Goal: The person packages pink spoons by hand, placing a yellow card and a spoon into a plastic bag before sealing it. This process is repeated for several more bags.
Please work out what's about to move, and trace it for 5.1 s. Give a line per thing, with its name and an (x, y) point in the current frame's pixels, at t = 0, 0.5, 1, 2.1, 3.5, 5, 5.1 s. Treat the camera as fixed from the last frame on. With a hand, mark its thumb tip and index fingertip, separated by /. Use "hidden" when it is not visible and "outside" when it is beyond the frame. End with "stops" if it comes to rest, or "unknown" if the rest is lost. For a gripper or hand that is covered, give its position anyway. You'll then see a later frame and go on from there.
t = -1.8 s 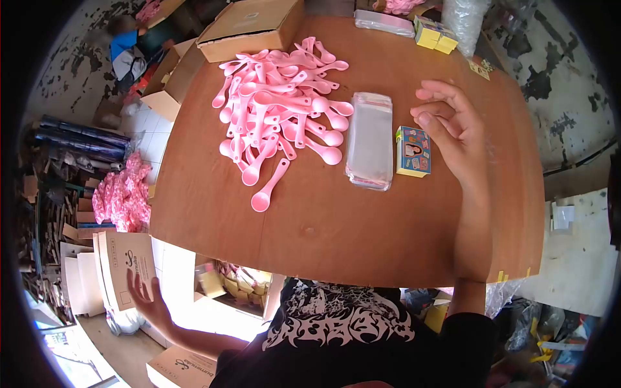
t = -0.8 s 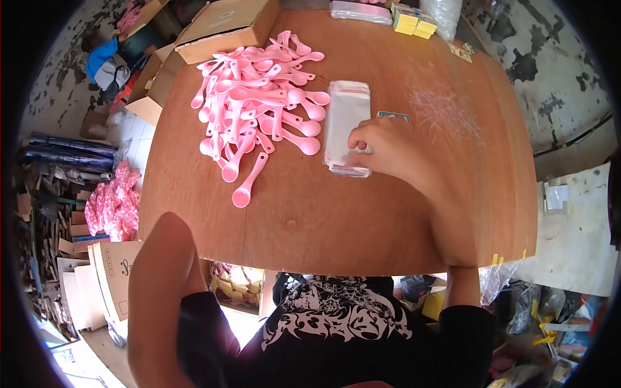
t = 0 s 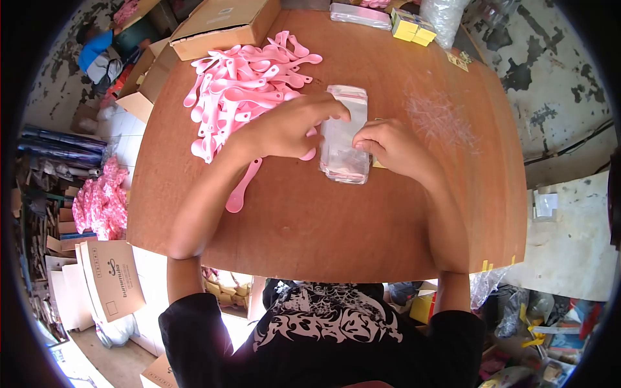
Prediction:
clear plastic bag: (344, 141) (344, 140) (347, 149) (341, 169) (361, 114) (297, 63) (286, 62)
yellow card with printed front: (393, 143) (390, 142) (391, 145) (402, 152) (371, 107) (275, 102) (270, 102)
left hand: (325, 141)/(342, 121) (340, 141)/(339, 140) (341, 147)/(343, 136) (346, 172)/(354, 144) (368, 119)/(370, 77) (292, 75)/(286, 53) (288, 72)/(285, 45)
right hand: (360, 143)/(359, 141) (393, 160)/(394, 151) (399, 164)/(399, 157) (429, 166)/(428, 157) (397, 96)/(398, 87) (316, 128)/(314, 120) (274, 172)/(269, 165)

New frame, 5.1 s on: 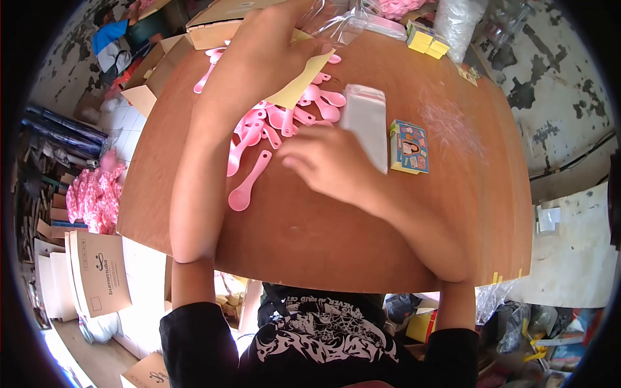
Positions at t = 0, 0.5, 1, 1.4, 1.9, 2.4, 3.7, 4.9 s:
clear plastic bag: (328, 31) (343, 44) (374, 86) (382, 103) (388, 106) (396, 108) (394, 102) (397, 113)
yellow card with printed front: (299, 78) (304, 90) (330, 120) (342, 137) (363, 133) hidden hidden (391, 129)
pink plastic spoon: (249, 181) (262, 195) (465, 73) (429, 93) (410, 95) (404, 113) (402, 106) (422, 99)
left hand: (332, 39)/(329, 15) (331, 57)/(336, 24) (361, 102)/(372, 70) (383, 120)/(391, 93) (405, 76)/(408, 84) (401, 97)/(411, 84) (415, 124)/(413, 70) (393, 69)/(400, 62)
right hand: (292, 158)/(288, 149) (285, 185)/(280, 178) (479, 81)/(474, 66) (443, 90)/(437, 77) (423, 74)/(424, 68) (429, 85)/(429, 81) (414, 72)/(416, 77) (433, 94)/(428, 85)

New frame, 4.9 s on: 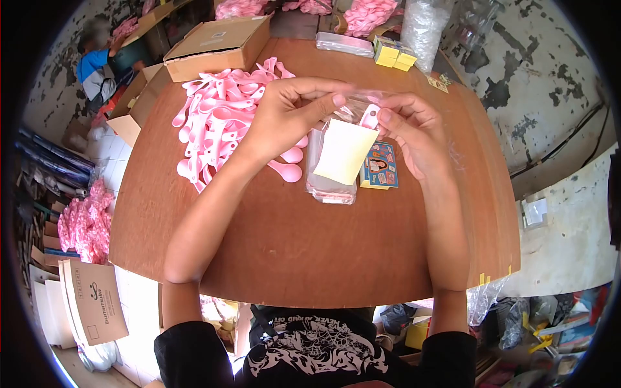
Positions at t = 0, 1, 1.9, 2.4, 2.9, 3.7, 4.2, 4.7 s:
clear plastic bag: (333, 174) (333, 174) (333, 174) (333, 174) (333, 174) (314, 182) (315, 197) (331, 208)
yellow card with printed front: (380, 165) (380, 165) (380, 165) (380, 165) (380, 165) (375, 162) (363, 169) (355, 180)
left hand: (341, 95)/(348, 87) (340, 115)/(344, 105) (205, 323)/(212, 312) (283, 312)/(295, 306) (310, 179)/(320, 167) (303, 173)/(304, 156) (313, 192)/(315, 175) (321, 205)/(327, 184)
right hand: (383, 112)/(378, 104) (374, 130)/(374, 115) (359, 141)/(354, 133) (339, 196)/(345, 191) (345, 186)/(348, 185) (384, 183)/(383, 172) (398, 161)/(394, 158) (390, 172)/(386, 168)

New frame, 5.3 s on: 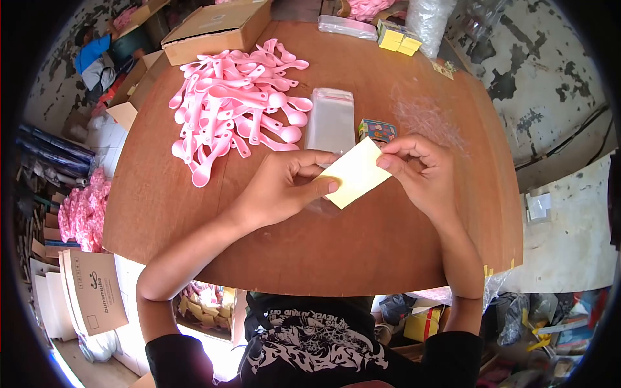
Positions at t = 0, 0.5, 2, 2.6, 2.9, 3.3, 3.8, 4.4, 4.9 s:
clear plastic bag: (325, 192) (336, 182) (317, 212) (315, 210) (306, 208) (307, 202) (331, 147) (310, 229) (307, 258)
yellow card with printed front: (354, 173) (345, 178) (277, 235) (283, 229) (277, 231) (279, 231) (281, 243) (284, 259) (276, 279)
pink plastic spoon: (277, 145) (277, 145) (280, 161) (360, 145) (315, 167) (305, 181) (306, 152) (299, 224) (304, 248)
left hand: (337, 181)/(344, 159) (366, 159)/(373, 143) (299, 233)/(313, 214) (304, 224)/(315, 201) (308, 209)/(315, 193) (308, 206)/(315, 191) (283, 185)/(272, 141) (302, 197)/(314, 182) (305, 228)/(316, 219)
right hand: (381, 152)/(383, 148) (378, 169)/(372, 157) (273, 151)/(273, 133) (373, 133)/(389, 103) (326, 152)/(330, 125) (322, 155)/(319, 143) (355, 129)/(350, 111) (321, 188)/(319, 177) (333, 211)/(333, 206)

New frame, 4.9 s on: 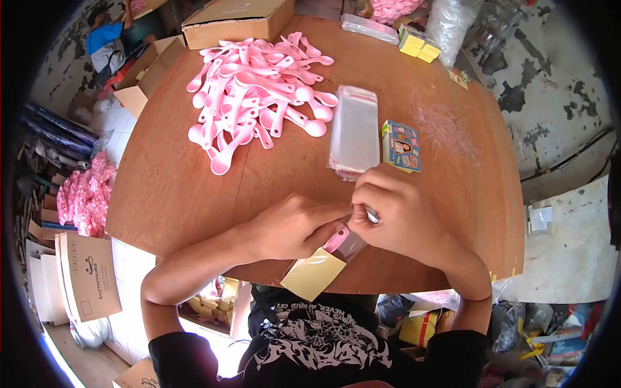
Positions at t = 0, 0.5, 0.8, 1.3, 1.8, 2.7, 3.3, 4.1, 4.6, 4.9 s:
clear plastic bag: (330, 254) (344, 206) (341, 200) (341, 205) (344, 213) hidden hidden hidden hidden hidden
yellow card with printed front: (312, 274) (335, 239) (334, 230) (338, 230) (341, 229) hidden hidden hidden hidden hidden
pink plastic spoon: (334, 242) (340, 212) (339, 198) (342, 195) (346, 195) hidden hidden hidden hidden hidden
clear plastic bag: (354, 132) (354, 132) (354, 132) (354, 132) (354, 132) (354, 132) (354, 132) (354, 134) (355, 140) (352, 204)
left hand: (335, 223)/(347, 214) (327, 191)/(341, 170) (326, 176)/(335, 156) (328, 177)/(337, 163) (321, 183)/(337, 181) (261, 327)/(269, 323) (276, 334)/(280, 322) (320, 188)/(328, 178) (328, 195)/(338, 175) (339, 214)/(347, 201)
right hand: (365, 207)/(367, 202) (475, 136)/(468, 130) (443, 136)/(446, 121) (363, 180)/(359, 173) (375, 185)/(365, 183) (379, 193)/(380, 176) (360, 189)/(360, 167) (365, 154)/(363, 156) (378, 161)/(378, 160) (378, 198)/(376, 191)

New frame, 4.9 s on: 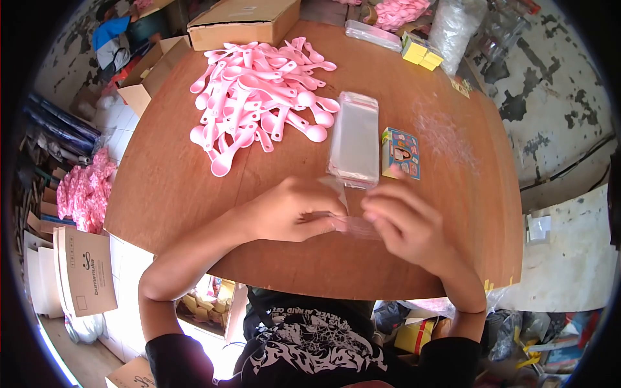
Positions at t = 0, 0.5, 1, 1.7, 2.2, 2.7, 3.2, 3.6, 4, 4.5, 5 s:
clear plastic bag: (349, 209) (327, 182) (333, 222) (340, 229) (348, 238) (362, 236) (321, 233) (312, 232) (306, 234) (318, 222) (302, 207)
yellow card with printed front: (402, 153) (403, 154) (388, 172) (394, 196) (384, 223) (356, 244) (291, 257) (281, 249) (275, 247) (289, 240) (283, 227)
pink plastic spoon: (293, 95) (293, 95) (293, 95) (293, 95) (293, 95) (293, 95) (293, 95) (291, 95) (322, 132) (354, 200) (405, 167)
left hand: (337, 219)/(345, 207) (326, 170)/(329, 170) (336, 198)/(339, 197) (350, 208)/(352, 205) (375, 207)/(372, 205) (384, 199)/(387, 194) (335, 242)/(346, 216) (327, 247)/(341, 226) (324, 253)/(341, 233) (324, 238)/(338, 218) (323, 213)/(329, 187)
right hand: (376, 204)/(374, 197) (408, 172)/(408, 163) (427, 163)/(421, 160) (418, 174)/(414, 172) (403, 200)/(400, 193) (383, 224)/(371, 209) (368, 149)/(363, 135) (310, 104)/(302, 88) (346, 149)/(343, 127) (365, 211)/(367, 200) (402, 163)/(414, 139)

